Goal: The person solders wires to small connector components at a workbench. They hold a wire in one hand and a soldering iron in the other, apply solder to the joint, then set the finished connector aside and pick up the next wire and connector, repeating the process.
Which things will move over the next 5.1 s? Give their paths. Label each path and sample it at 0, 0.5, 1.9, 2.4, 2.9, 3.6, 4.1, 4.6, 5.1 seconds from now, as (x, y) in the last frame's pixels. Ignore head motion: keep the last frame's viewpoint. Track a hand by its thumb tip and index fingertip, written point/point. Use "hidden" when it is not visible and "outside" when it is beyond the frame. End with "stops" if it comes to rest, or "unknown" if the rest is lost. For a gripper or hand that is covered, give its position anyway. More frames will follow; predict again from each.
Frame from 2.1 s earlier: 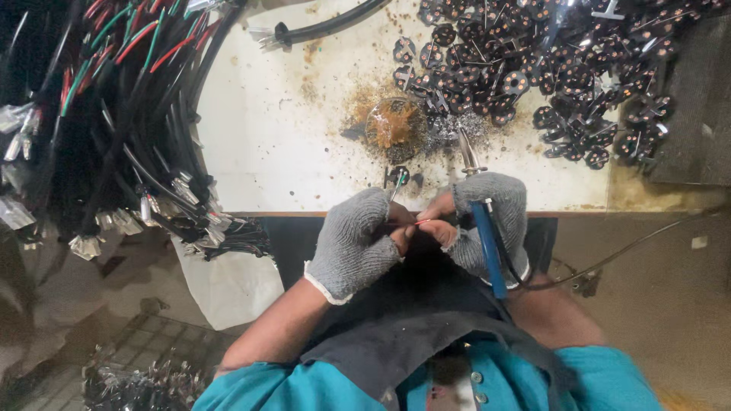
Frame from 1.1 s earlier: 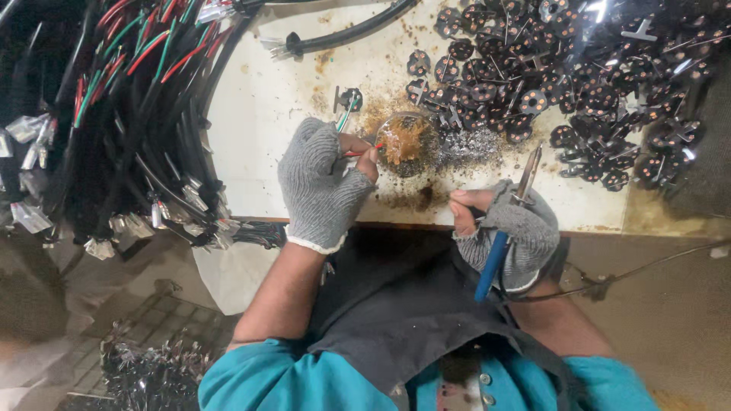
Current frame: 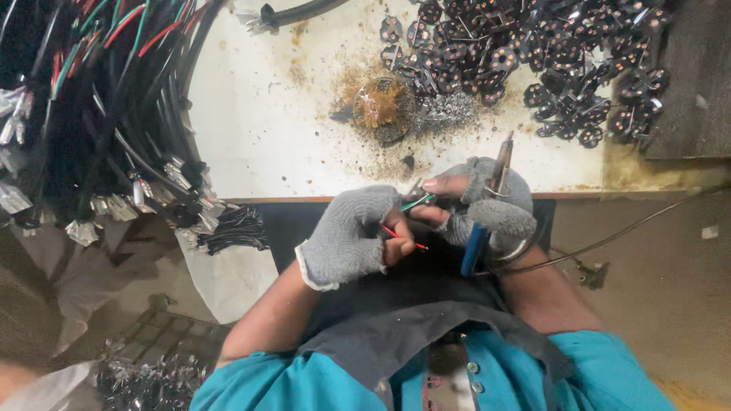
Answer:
blue-handled soldering iron: (488, 209) (446, 188) (454, 251) (445, 244) (444, 243) (446, 245) (447, 241) (457, 240) (455, 244)
black cable with red and green wires and attached round connector: (386, 221) (370, 182) (377, 186) stops
left hand: (414, 249)/(402, 243) (388, 193)/(377, 183) (388, 187)/(381, 181) (388, 190)/(381, 178) (386, 181)/(379, 176) (387, 180)/(378, 179) stops
right hand: (416, 208)/(427, 185) (401, 180)/(412, 170) (434, 239)/(430, 228) (438, 248)/(443, 243) (424, 240)/(422, 224) (434, 239)/(430, 226) (422, 233)/(421, 218) (434, 230)/(433, 214) (431, 229)/(422, 217)

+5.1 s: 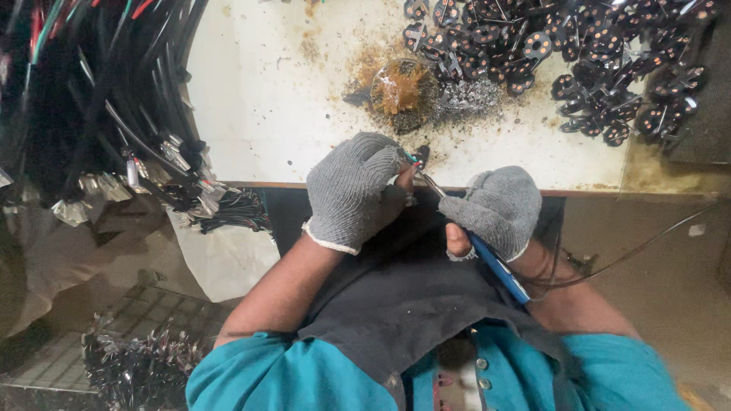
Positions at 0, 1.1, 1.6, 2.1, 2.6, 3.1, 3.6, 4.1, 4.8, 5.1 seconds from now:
blue-handled soldering iron: (473, 236) (478, 230) (477, 232) (507, 210) (490, 194) (483, 192) (471, 179) (472, 176) (619, 102) (617, 92)
black cable with red and green wires and attached round connector: (397, 171) (399, 169) (400, 169) (400, 169) (402, 170) (401, 169) (399, 170) (357, 196) hidden hidden
round black connector with metal tab: hidden hidden hidden hidden hidden hidden hidden (567, 85) (575, 73) (574, 67)
left hand: (412, 165)/(401, 167) (412, 169)/(402, 165) (412, 167)/(402, 166) (411, 168)/(403, 166) (410, 169)/(403, 166) (409, 169)/(404, 164) (403, 173)/(401, 168) (343, 224)/(338, 200) (421, 205)/(416, 193) (421, 198)/(414, 190)
right hand: (447, 220)/(439, 208) (447, 218)/(448, 197) (448, 220)/(448, 200) (462, 216)/(472, 206) (446, 191)/(439, 179) (440, 179)/(435, 163) (436, 170)/(428, 156) (432, 164)/(429, 148) (571, 84)/(618, 63) (574, 86)/(617, 55)

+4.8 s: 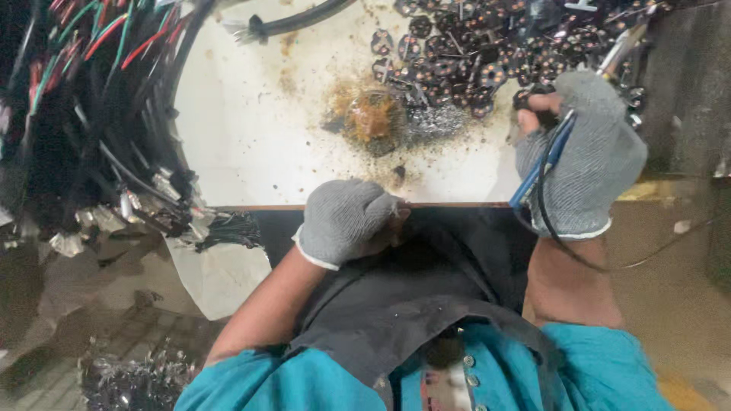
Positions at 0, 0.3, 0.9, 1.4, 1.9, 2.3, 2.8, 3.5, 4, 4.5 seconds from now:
blue-handled soldering iron: (565, 126) (565, 115) (471, 203) (475, 203) (469, 204) (468, 203) (475, 212) (473, 207) (483, 208) (475, 218)
round black connector with metal tab: (527, 100) (527, 93) (410, 200) stops
left hand: (399, 222)/(394, 212) (399, 215)/(391, 209) (397, 217)/(416, 191) (400, 217)/(407, 191) (400, 217)/(403, 198) (387, 213)/(406, 192) (407, 213)/(395, 196) (391, 214)/(395, 209) (401, 224)/(402, 186) (404, 219)/(403, 195)
right hand: (525, 109)/(560, 92) (529, 109)/(561, 84) (417, 204)/(418, 201) (417, 203)/(420, 199) (410, 208)/(421, 202) (408, 207)/(419, 202) (418, 218)/(419, 209) (405, 234)/(418, 187) (413, 213)/(424, 190) (419, 201)/(421, 186)

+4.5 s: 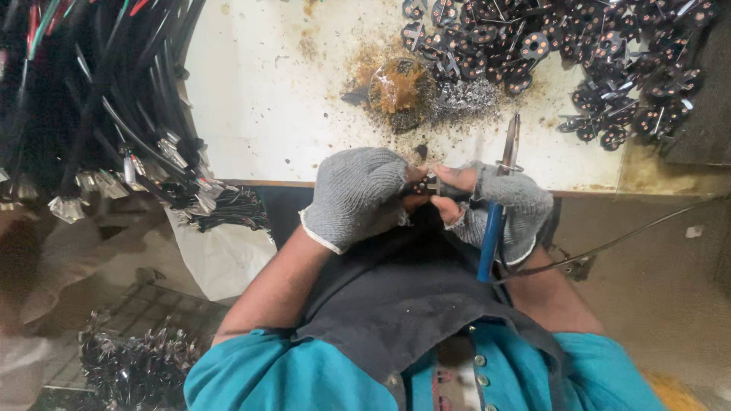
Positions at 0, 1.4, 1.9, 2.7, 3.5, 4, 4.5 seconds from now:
blue-handled soldering iron: (499, 202) (495, 171) (488, 212) (467, 218) stops
round black connector with metal tab: (426, 185) (418, 157) (418, 153) (412, 156) (418, 159) stops
left hand: (421, 200)/(423, 174) (414, 179)/(391, 165) (413, 168)/(405, 159) (405, 159)/(402, 149) (412, 166)/(414, 153) (413, 164)/(416, 155) (415, 170)/(414, 155)
right hand: (439, 181)/(443, 165) (434, 171)/(453, 157) (452, 226)/(472, 182) (446, 206)/(443, 211) (452, 204)/(457, 213) (447, 207)/(452, 216) (449, 210)/(451, 217)

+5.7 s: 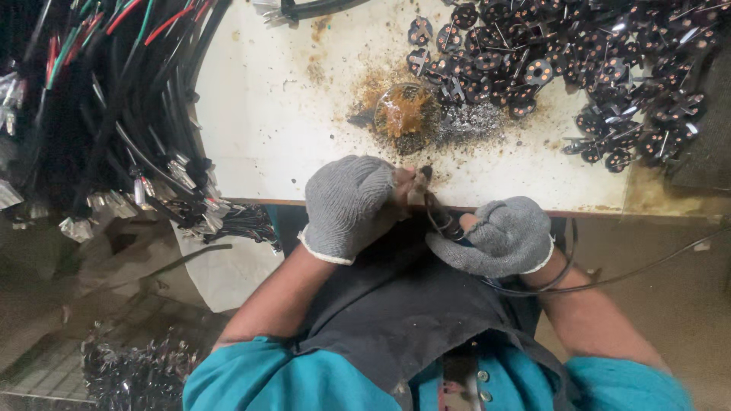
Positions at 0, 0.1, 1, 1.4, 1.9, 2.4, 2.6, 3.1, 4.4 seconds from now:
blue-handled soldering iron: (463, 244) (462, 244) (503, 198) (489, 221) (504, 197) (489, 171) (485, 173) (515, 218) (506, 234)
round black connector with metal tab: (416, 192) (418, 191) (397, 195) (397, 206) (423, 186) (428, 171) stops
black cable with red and green wires: hidden hidden hidden hidden hidden hidden (124, 101) (379, 220) (400, 234)
left hand: (405, 205)/(415, 180) (411, 206)/(418, 186) (383, 194)/(382, 213) (387, 206)/(386, 210) (410, 214)/(415, 198) (153, 115)/(116, 107) (148, 113)/(108, 97) (356, 237)/(351, 229) (412, 240)/(418, 232)
right hand: (464, 236)/(432, 244) (464, 235)/(434, 241) (456, 181)/(449, 165) (452, 191)/(441, 178) (454, 180)/(464, 173) (431, 176)/(453, 168) (430, 176)/(450, 168) (441, 211)/(457, 186) (431, 235)/(443, 225)

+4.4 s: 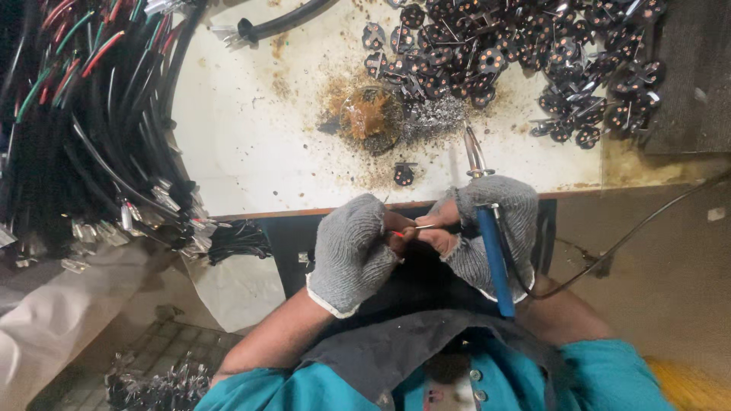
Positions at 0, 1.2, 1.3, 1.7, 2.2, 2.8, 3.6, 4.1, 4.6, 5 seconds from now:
blue-handled soldering iron: (488, 223) (469, 185) (467, 189) (454, 190) (444, 194) (466, 245) (460, 251) (454, 247) (468, 246) (467, 247)
black cable with red and green wires: (386, 233) (306, 146) (309, 144) (309, 139) (300, 176) (376, 197) (384, 197) (385, 194) stops
left hand: (400, 239)/(404, 230) (331, 145)/(321, 147) (336, 146)/(324, 143) (334, 144)/(327, 142) (335, 160)/(323, 170) (389, 209)/(385, 195) (391, 207)/(386, 188) (393, 202)/(391, 189) stops
right hand: (414, 231)/(426, 220) (422, 171)/(450, 172) (420, 173)/(440, 177) (409, 190)/(424, 184) (401, 188)/(413, 177) (432, 245)/(443, 217) (440, 247)/(438, 234) (439, 239)/(433, 221) stops

